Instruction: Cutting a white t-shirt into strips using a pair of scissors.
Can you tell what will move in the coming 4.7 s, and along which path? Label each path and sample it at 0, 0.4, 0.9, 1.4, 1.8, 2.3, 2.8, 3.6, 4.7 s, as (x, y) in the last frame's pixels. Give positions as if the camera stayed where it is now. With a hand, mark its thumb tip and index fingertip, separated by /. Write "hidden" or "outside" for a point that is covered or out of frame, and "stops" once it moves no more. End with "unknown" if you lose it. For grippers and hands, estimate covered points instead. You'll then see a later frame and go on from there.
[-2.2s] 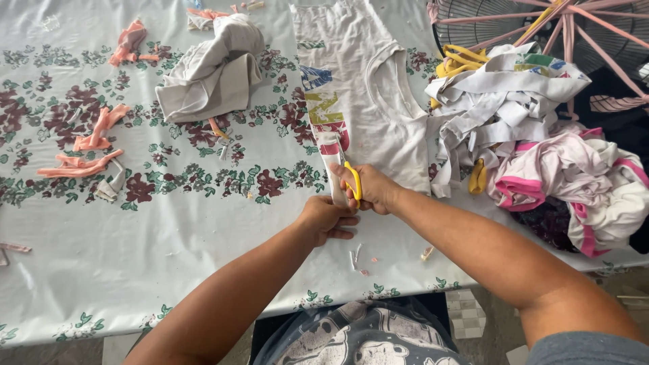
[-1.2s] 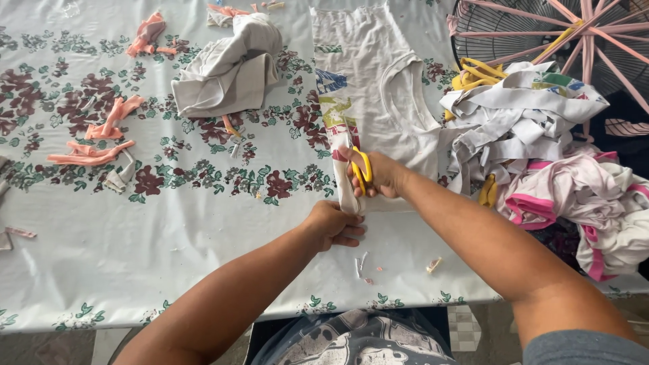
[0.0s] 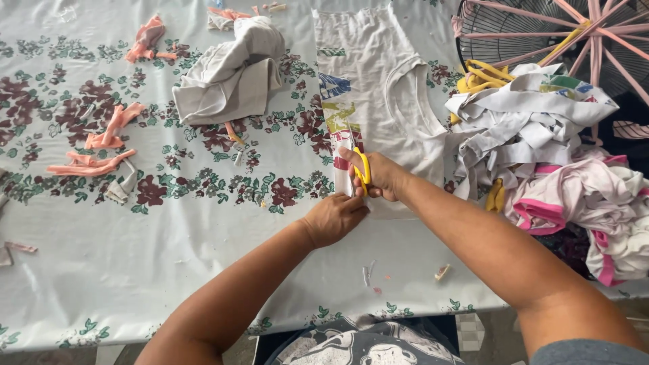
yellow-handled scissors: (359, 159) (358, 156) (355, 152) (351, 144) (347, 135) (346, 128) (346, 124) (347, 114) (343, 103)
left hand: (366, 212)/(363, 214) (365, 213)/(360, 219) (364, 213)/(360, 220) (363, 212)/(359, 219) (363, 209)/(358, 218) (361, 210)/(356, 219) (360, 210)/(354, 220) (357, 219)/(360, 216) (358, 224)/(359, 223)
right hand: (342, 146)/(352, 173) (341, 141)/(350, 168) (340, 135)/(348, 165) (336, 129)/(345, 156) (330, 121)/(342, 148) (330, 112)/(339, 139) (330, 108)/(341, 134) (333, 99)/(331, 125) (327, 86)/(326, 108)

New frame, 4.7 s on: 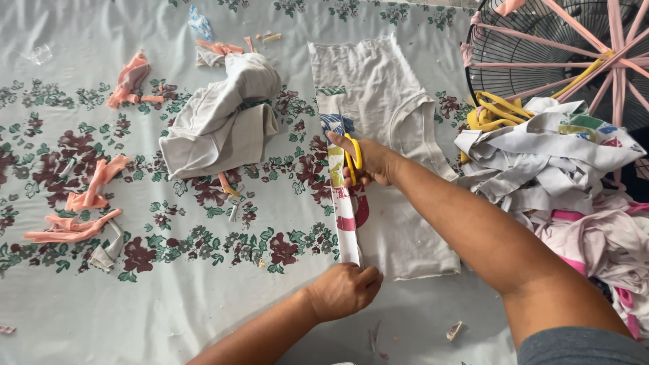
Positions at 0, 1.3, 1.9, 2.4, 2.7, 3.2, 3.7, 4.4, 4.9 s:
yellow-handled scissors: (350, 146) (346, 143) (350, 140) (349, 137) (348, 130) (348, 121) (351, 120) (352, 125) (352, 134)
white printed t-shirt: (387, 144) (388, 157) (391, 180) (391, 185) (392, 186) (391, 183) stops
left hand: (371, 283)/(371, 282) (377, 255)/(382, 248) (360, 234)/(368, 210) (357, 232)/(361, 214) (359, 233)/(358, 216) (357, 234)/(362, 215) (339, 189)/(336, 179) (328, 100)/(328, 99) (326, 111)/(320, 99)
right hand: (332, 133)/(330, 148) (327, 127)/(337, 151) (334, 132)/(345, 151) (333, 128)/(343, 148) (329, 112)/(337, 137) (328, 103)/(338, 128) (334, 104)/(343, 128) (336, 114)/(342, 135) (337, 130)/(349, 149)

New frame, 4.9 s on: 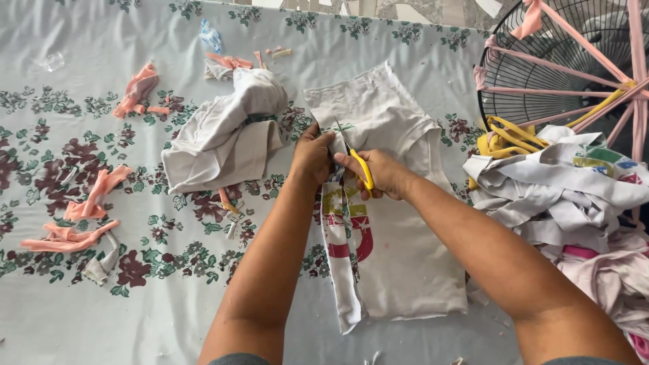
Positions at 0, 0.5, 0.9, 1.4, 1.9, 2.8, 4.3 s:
yellow-handled scissors: (356, 160) (356, 155) (356, 153) (355, 144) (357, 138) (355, 141) (343, 129)
left hand: (330, 132)/(326, 120) (330, 135)/(325, 123) (331, 135)/(323, 123) (342, 150)/(321, 124) (346, 146)/(330, 130) (346, 156)/(336, 137) (344, 161)/(339, 148)
right hand: (340, 155)/(352, 174) (339, 149)/(352, 171) (338, 146)/(354, 169) (336, 132)/(352, 162) (342, 124)/(355, 149) (335, 131)/(352, 155) (325, 122)/(337, 137)

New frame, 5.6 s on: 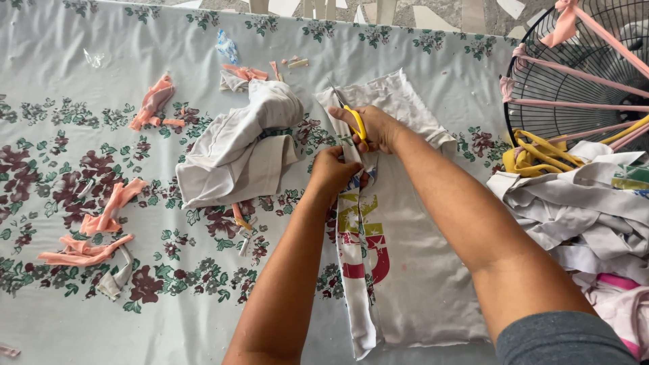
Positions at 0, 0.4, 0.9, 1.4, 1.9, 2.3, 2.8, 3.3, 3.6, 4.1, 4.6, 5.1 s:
yellow-handled scissors: (352, 116) (346, 116) (347, 121) (348, 125) (383, 149) (394, 235) outside (433, 246) (436, 232) (424, 221) (435, 206) (438, 224)
white printed t-shirt: (406, 215) (402, 216) (406, 217) (403, 217) (427, 271) (427, 271) (427, 271) (381, 253) (381, 249) (377, 231) (375, 229) (380, 236)
white printed fabric strip: hidden hidden (351, 245) (350, 246) (358, 239) (352, 316) (533, 257) (607, 278) stops
left hand: (363, 169)/(358, 155) (362, 171)/(360, 159) (363, 176)/(356, 173) (363, 175)/(355, 174) (338, 158)/(342, 159) (384, 189)/(382, 198) (402, 208)/(399, 188) (337, 199)/(316, 188) (364, 239)/(334, 222) (340, 192)/(336, 153) (327, 233)/(301, 200) (364, 243)/(326, 200)
right hand: (332, 110)/(346, 125) (327, 111)/(342, 126) (327, 117)/(345, 132) (328, 122)/(346, 135) (355, 159)/(369, 138) (358, 245)/(372, 221) (625, 235)/outside (409, 254)/(431, 232) (413, 243)/(437, 223) (406, 229)/(432, 207) (406, 206)/(437, 189) (410, 216)/(440, 199)

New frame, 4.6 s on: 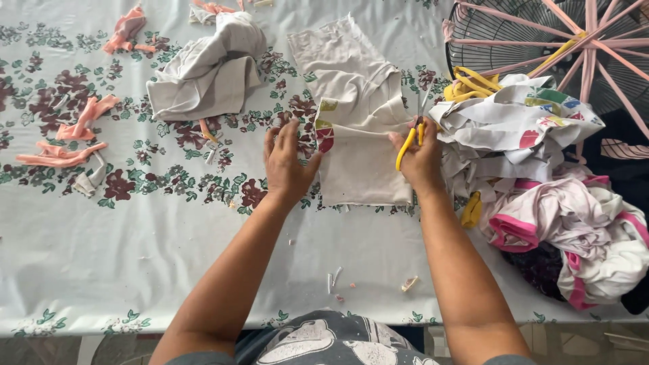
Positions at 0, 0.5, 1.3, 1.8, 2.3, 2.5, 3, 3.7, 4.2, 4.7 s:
yellow-handled scissors: (414, 135) (415, 148) (362, 222) (370, 212) (369, 208) (369, 210) (369, 213) stops
white printed t-shirt: (360, 120) (364, 122) (373, 110) stops
left hand: (320, 153)/(298, 120) (352, 164)/(319, 129) (354, 145)/(364, 118) (357, 155)/(364, 120) (359, 160)/(362, 121) (357, 162)/(361, 123) (359, 172)/(366, 131) (358, 182)/(363, 138) (358, 192)/(364, 147) (351, 178)/(356, 147)
right hand: (389, 136)/(415, 120) (391, 141)/(418, 127) (350, 218)/(345, 226) (354, 209)/(351, 214) (354, 205)/(353, 213) (353, 206)/(353, 217) (353, 208)/(353, 223) (352, 213)/(354, 228) (352, 210)/(354, 227) (352, 215)/(355, 232)

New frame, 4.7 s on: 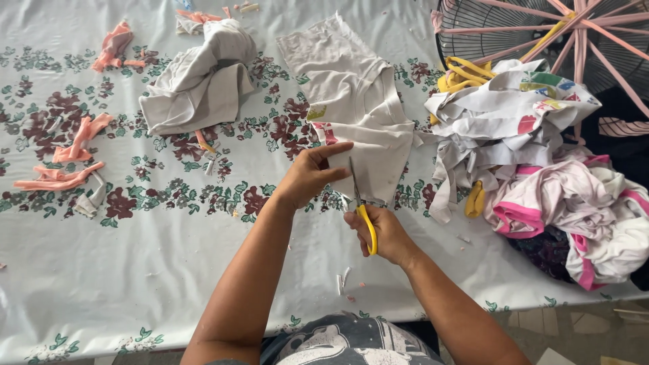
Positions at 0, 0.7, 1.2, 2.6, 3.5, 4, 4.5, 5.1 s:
left hand: (343, 177)/(346, 146) (350, 190)/(347, 145) (353, 195)/(350, 146) (356, 194)/(347, 135) (350, 186)/(347, 141) (353, 191)/(347, 139) (353, 195)/(345, 140) (349, 184)/(335, 134)

